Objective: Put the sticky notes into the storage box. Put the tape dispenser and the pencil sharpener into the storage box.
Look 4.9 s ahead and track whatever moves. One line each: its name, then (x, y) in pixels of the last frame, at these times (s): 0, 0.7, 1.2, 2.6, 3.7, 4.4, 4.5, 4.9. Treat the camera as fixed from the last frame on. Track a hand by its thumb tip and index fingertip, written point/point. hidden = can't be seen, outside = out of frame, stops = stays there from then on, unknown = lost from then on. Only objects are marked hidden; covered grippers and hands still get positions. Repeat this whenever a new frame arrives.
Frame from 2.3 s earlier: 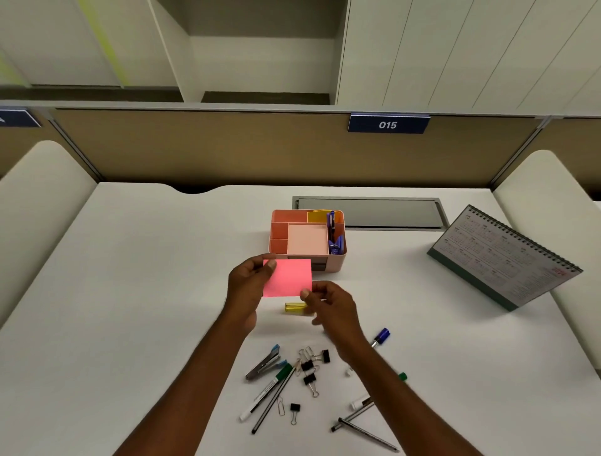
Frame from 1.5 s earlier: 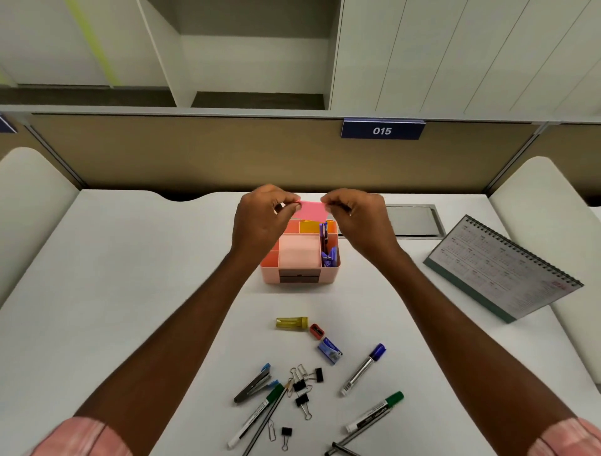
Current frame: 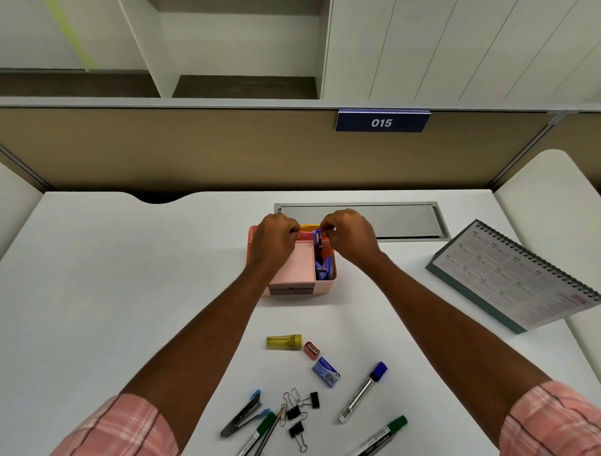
small blue and grey stapler: (244, 415) (244, 415) (244, 415) (244, 419) (279, 338) (280, 223) (279, 221) (284, 235)
left hand: (297, 225)/(295, 224) (300, 250)/(298, 243) (291, 321)/(292, 314) (231, 453)/(230, 435) (266, 362)/(265, 345) (296, 295)/(286, 260) (299, 298)/(291, 265) (299, 295)/(294, 264)
right hand: (326, 230)/(324, 229) (344, 234)/(343, 231) (348, 300)/(344, 293) outside (280, 352)/(280, 315) (278, 224)/(270, 203) (278, 223)/(271, 202) (281, 237)/(274, 230)

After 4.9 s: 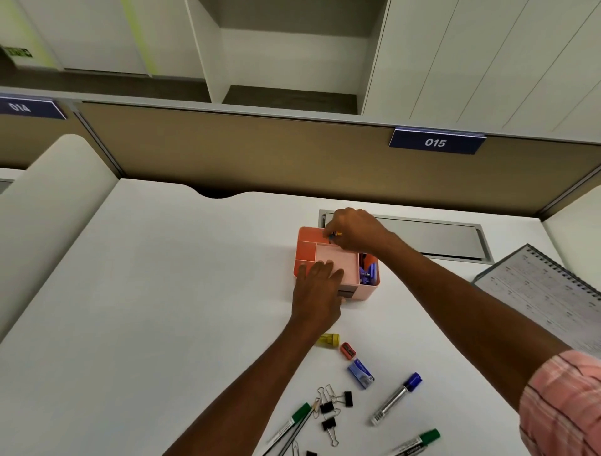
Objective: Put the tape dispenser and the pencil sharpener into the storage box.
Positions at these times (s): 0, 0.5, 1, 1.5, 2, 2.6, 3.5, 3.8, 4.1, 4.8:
small blue and white box: (361, 373) (361, 373) (361, 373) (361, 373) (362, 365) (341, 309) (323, 228) (322, 234) (326, 239) hidden
left hand: (343, 295)/(340, 265) (343, 294)/(339, 264) (331, 279)/(330, 262) (329, 327)/(333, 319) (336, 351)/(340, 345) (344, 324)/(343, 308) (347, 303)/(341, 270) (337, 303)/(340, 269) stops
right hand: (329, 239)/(323, 232) (340, 244)/(326, 239) (348, 242)/(328, 220) (363, 335)/(361, 318) (358, 369)/(360, 352) (344, 306)/(348, 302) (325, 229)/(315, 218) (324, 236)/(316, 232) (332, 234)/(324, 234) (338, 238)/(316, 234)

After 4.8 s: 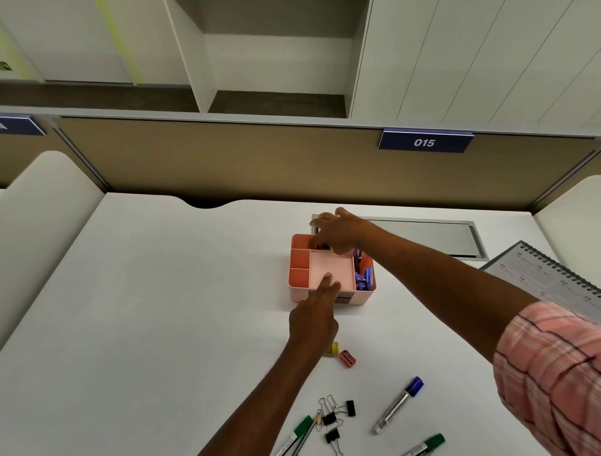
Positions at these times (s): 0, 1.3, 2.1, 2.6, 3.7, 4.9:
yellow plastic tube: (332, 349) (332, 349) (316, 339) (320, 271) (317, 264) (316, 267)
red pencil sharpener: (347, 358) (347, 358) (347, 358) (347, 358) (347, 358) (346, 341)
left hand: (331, 311)/(338, 275) (297, 377)/(306, 370) (312, 361)/(308, 344) (314, 287)/(310, 273) (316, 275)/(303, 265) (354, 347)/(343, 329)
right hand: (333, 244)/(311, 241) (347, 376)/(339, 354) (320, 347)/(317, 330) (323, 277)/(326, 266) (327, 264)/(329, 254) (361, 342)/(360, 332)

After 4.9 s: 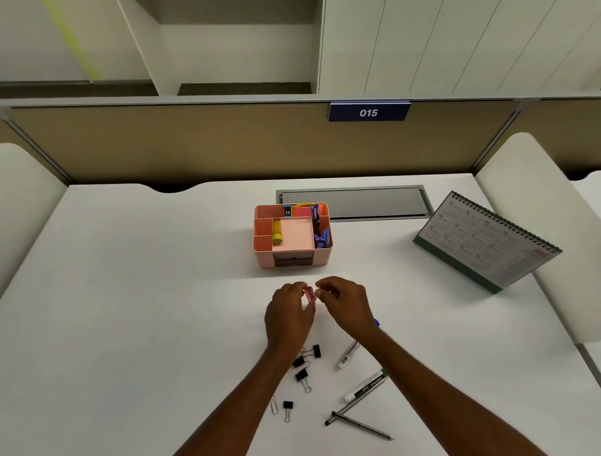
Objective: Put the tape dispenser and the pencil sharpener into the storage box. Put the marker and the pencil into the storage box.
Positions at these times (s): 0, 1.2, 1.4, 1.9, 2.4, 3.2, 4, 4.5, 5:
red pencil sharpener: (309, 294) (289, 228) (286, 225) stops
green-capped white marker: (367, 386) (367, 386) (367, 386) (367, 386) (366, 389) (365, 394) (339, 375) (290, 301) (261, 210)
left hand: (313, 295)/(303, 282) (284, 272)/(274, 258) (278, 278)/(273, 266) (267, 286)/(266, 275) (277, 312)/(277, 301) (334, 401)/(336, 390) (351, 382)/(347, 346) (291, 293)/(287, 263) (260, 203)/(252, 192)
right hand: (320, 291)/(319, 283) (288, 222)/(294, 219) (289, 217)/(293, 217) (288, 214)/(291, 212) (299, 260)/(298, 258) (394, 397)/(368, 379) (360, 375)/(334, 368) (354, 331)/(355, 309) (367, 323)/(377, 316)

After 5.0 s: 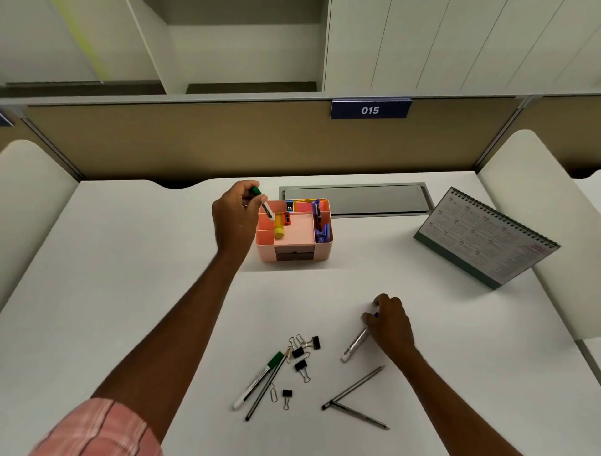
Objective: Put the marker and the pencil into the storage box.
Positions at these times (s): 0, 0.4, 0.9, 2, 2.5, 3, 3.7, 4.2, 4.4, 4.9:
green-capped white marker: (263, 203) (260, 211) stops
blue-capped marker: (360, 339) (368, 342) (368, 340) (297, 215) (270, 209) (267, 214) (267, 220) stops
green-capped white marker: (258, 380) (258, 380) (258, 380) (258, 380) (258, 380) (268, 361) (266, 349) (242, 241) (240, 205) (256, 212)
left hand: (262, 196)/(255, 186) (260, 203)/(256, 196) (259, 211)/(256, 208) (257, 250)/(248, 242) (277, 358)/(266, 344) (276, 367)/(271, 352) (272, 352)/(271, 339) (232, 230)/(230, 215) (234, 197)/(226, 190) (252, 202)/(248, 201)
right hand: (367, 315)/(376, 309) (368, 316)/(375, 309) (367, 316)/(375, 307) (308, 204)/(314, 198) (275, 199)/(271, 191) (273, 219)/(266, 216) (287, 220)/(282, 204) (334, 266)/(334, 254) (344, 277)/(343, 267) (351, 284)/(351, 276)

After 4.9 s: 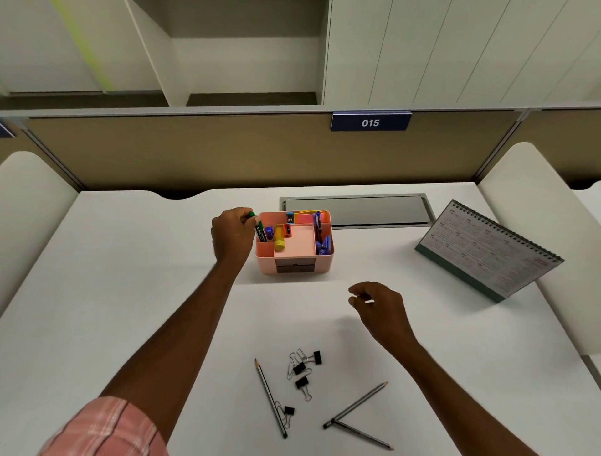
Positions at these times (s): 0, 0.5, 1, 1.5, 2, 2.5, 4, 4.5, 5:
black and silver striped pencil: (270, 399) (270, 399) (270, 399) (270, 399) (269, 406) (268, 394) (261, 248) (258, 243) (258, 243)
black and silver striped pencil: (356, 404) (356, 404) (356, 404) (356, 404) (356, 405) (349, 388) (358, 341) (331, 263) (271, 241)
left hand: (253, 216)/(249, 215) (256, 221)/(251, 221) (258, 227)/(248, 223) (256, 332)/(248, 329) (262, 364)/(258, 378) (259, 355)/(257, 346) (254, 230)/(249, 229) (243, 242)/(243, 246) (281, 304)/(284, 305)
right hand: (353, 299)/(353, 291) (356, 306)/(354, 299) (358, 312)/(356, 305) (354, 356)/(346, 351) (384, 391)/(368, 378) (399, 403)/(379, 399) (380, 369)/(380, 368) (349, 269)/(346, 261) (283, 225)/(284, 230)

